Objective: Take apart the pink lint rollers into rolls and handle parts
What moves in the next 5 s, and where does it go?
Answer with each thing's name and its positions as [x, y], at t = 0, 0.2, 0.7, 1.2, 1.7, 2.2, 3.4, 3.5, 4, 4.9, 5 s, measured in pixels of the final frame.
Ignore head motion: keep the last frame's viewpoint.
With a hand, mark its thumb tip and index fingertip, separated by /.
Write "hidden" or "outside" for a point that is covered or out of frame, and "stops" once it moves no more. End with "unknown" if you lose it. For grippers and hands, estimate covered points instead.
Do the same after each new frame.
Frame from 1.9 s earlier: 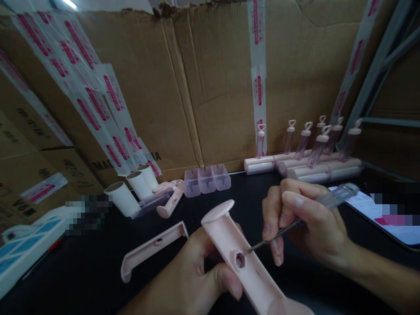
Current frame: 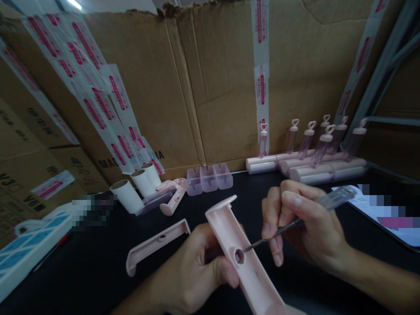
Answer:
clear-handled screwdriver: [305, 218] [313, 221] [315, 214] [342, 190] [308, 197] [300, 201] [275, 201] [275, 201] [282, 205] [270, 196] [268, 205]
pink roller frame: [242, 259] [242, 258] [247, 252] [230, 229] [211, 254] [219, 253] [231, 259] [231, 261] [232, 261] [185, 227] [180, 229]
left hand: [243, 278]/[237, 265] [245, 275]/[237, 262] [244, 271]/[241, 254] [242, 241]/[241, 227] [243, 257]/[242, 234] [253, 278]/[247, 242] [257, 266]/[252, 247] [260, 271]/[252, 249] [266, 289]/[252, 257] [222, 228]/[224, 224] [219, 226]/[221, 227]
right hand: [282, 196]/[292, 230] [287, 202]/[294, 239] [286, 196]/[292, 231] [311, 163]/[304, 197] [271, 157]/[280, 206] [269, 170]/[280, 208] [250, 184]/[263, 214] [250, 185]/[262, 215] [254, 186]/[268, 216] [238, 229]/[228, 196] [233, 236]/[227, 212]

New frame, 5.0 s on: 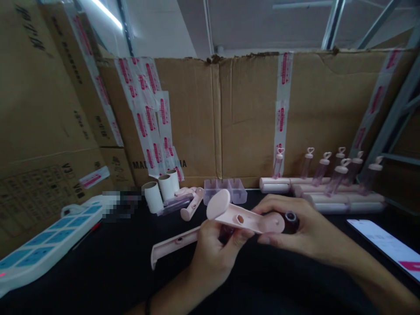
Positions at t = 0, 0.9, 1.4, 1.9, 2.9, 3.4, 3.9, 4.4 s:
clear-handled screwdriver: [290, 219] hidden hidden hidden hidden [243, 223] stops
pink roller frame: [243, 219] [193, 229] [174, 225] stops
pink roller frame: [177, 243] [177, 243] [177, 243] [176, 248] [167, 237] stops
clear purple handle tube: hidden outside outside [253, 291] [216, 239] [213, 209] [222, 201] [238, 213]
pink heart-loop cap: hidden [210, 255] [210, 260] [212, 271] [217, 260] [230, 232] [243, 207] [248, 212]
left hand: [248, 230]/[245, 233] outside outside outside [214, 205]/[227, 212] [205, 186]/[209, 188] [215, 188]/[210, 193] [243, 221]/[243, 211]
right hand: [258, 241]/[253, 220] [215, 225]/[216, 212] [190, 216]/[196, 216] [201, 256]/[191, 239] [213, 218]/[215, 219] [242, 224]/[233, 218] [248, 203]/[246, 212] [253, 204]/[255, 213]

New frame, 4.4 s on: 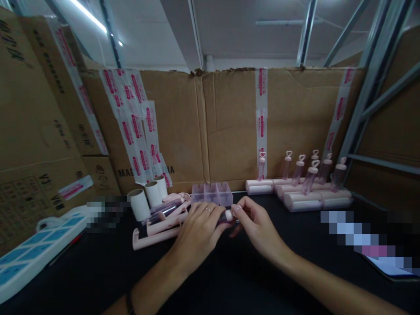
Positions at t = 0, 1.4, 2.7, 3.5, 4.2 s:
clear purple handle tube: [220, 216] [162, 186] hidden hidden hidden
pink heart-loop cap: [230, 215] [237, 213] [227, 215] [181, 193] hidden
left hand: [226, 224]/[226, 215] [171, 189]/[173, 184] unknown
right hand: [233, 207]/[236, 215] [236, 208]/[236, 218] [232, 214]/[232, 218] [179, 189]/[182, 187] [214, 171]/[215, 172]

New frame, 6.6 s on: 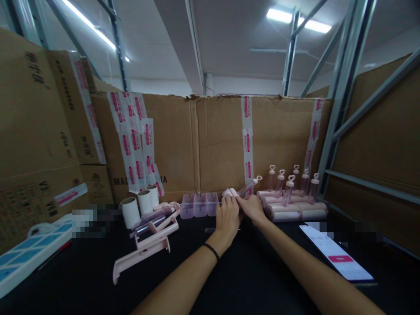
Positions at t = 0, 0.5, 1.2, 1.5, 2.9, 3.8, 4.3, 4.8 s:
pink roller frame with purple handle: [235, 195] [245, 189] [246, 183] [244, 180] [215, 215] [220, 209] [217, 208] [221, 210]
white lint roll: [228, 196] [239, 191] [240, 184] [239, 183] [206, 221] [208, 209] stops
translucent purple roller cover: [230, 209] [227, 203] [225, 203] [226, 203] [212, 197] stops
left hand: [239, 211]/[235, 198] [239, 213]/[233, 201] [233, 209]/[230, 205] [230, 209]/[230, 204] [212, 222]/[212, 204] [215, 218]/[217, 200] [211, 217]/[211, 198] [208, 220]/[216, 200]
right hand: [238, 198]/[242, 203] [245, 188]/[249, 196] [248, 184]/[250, 190] [246, 181]/[245, 189] [222, 222]/[208, 205] [226, 216]/[216, 209] [218, 216]/[210, 203] [214, 218]/[216, 203]

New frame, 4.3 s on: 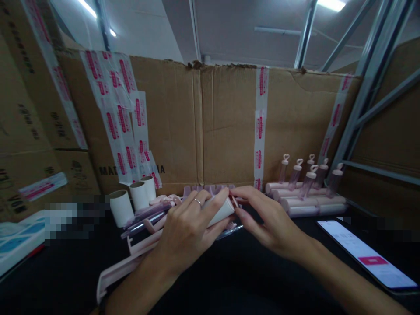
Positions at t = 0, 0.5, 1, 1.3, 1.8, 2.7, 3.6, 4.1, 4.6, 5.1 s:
pink roller frame with purple handle: [234, 204] [240, 207] [240, 208] [240, 208] [233, 205] [209, 232] [206, 260] [210, 261] stops
white lint roll: [220, 211] [222, 207] [222, 205] [221, 205] [213, 208] [179, 195] [196, 206] [216, 217] [215, 219] [219, 220]
left hand: [227, 215]/[227, 191] [224, 220]/[235, 194] [224, 218]/[233, 197] [224, 216]/[232, 196] [218, 211]/[217, 185] [181, 187]/[175, 175] [199, 192]/[196, 188] [225, 215]/[227, 202] [224, 220]/[227, 208] [227, 220]/[224, 209]
right hand: [238, 215]/[228, 198] [233, 217]/[235, 198] [234, 215]/[237, 202] [233, 214]/[239, 203] [231, 213]/[233, 200] [221, 250]/[218, 227] [213, 283]/[205, 260] [237, 212]/[226, 201] [236, 219]/[225, 198] [239, 220]/[224, 204]

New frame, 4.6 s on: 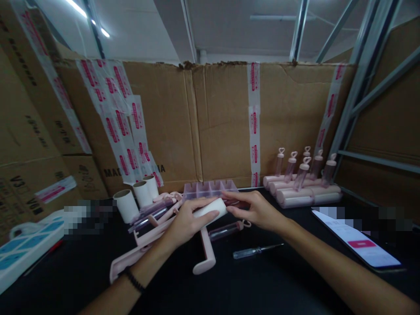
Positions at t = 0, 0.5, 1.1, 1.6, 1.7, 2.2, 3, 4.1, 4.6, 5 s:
white lint roll: [210, 212] [214, 212] [204, 203] [193, 193] [195, 193] [199, 194] [205, 198] [188, 187] [102, 221] [109, 226]
round pink end plug: hidden hidden hidden hidden hidden hidden [218, 215] [223, 206] [228, 201] [223, 207]
left hand: [219, 213]/[222, 201] [222, 212]/[219, 203] [204, 191]/[209, 187] [193, 189]/[193, 187] [196, 190]/[195, 186] [202, 191]/[200, 185] [214, 200]/[201, 191] [193, 183]/[185, 176] [117, 219]/[101, 208] [127, 225]/[109, 219]
right hand: [229, 211]/[219, 193] [232, 211]/[218, 198] [232, 193]/[226, 191] [212, 213]/[208, 210] [212, 213]/[208, 209] [215, 210]/[209, 205] [219, 213]/[215, 211] [224, 206]/[221, 206] [230, 201]/[226, 204] [225, 205]/[220, 210]

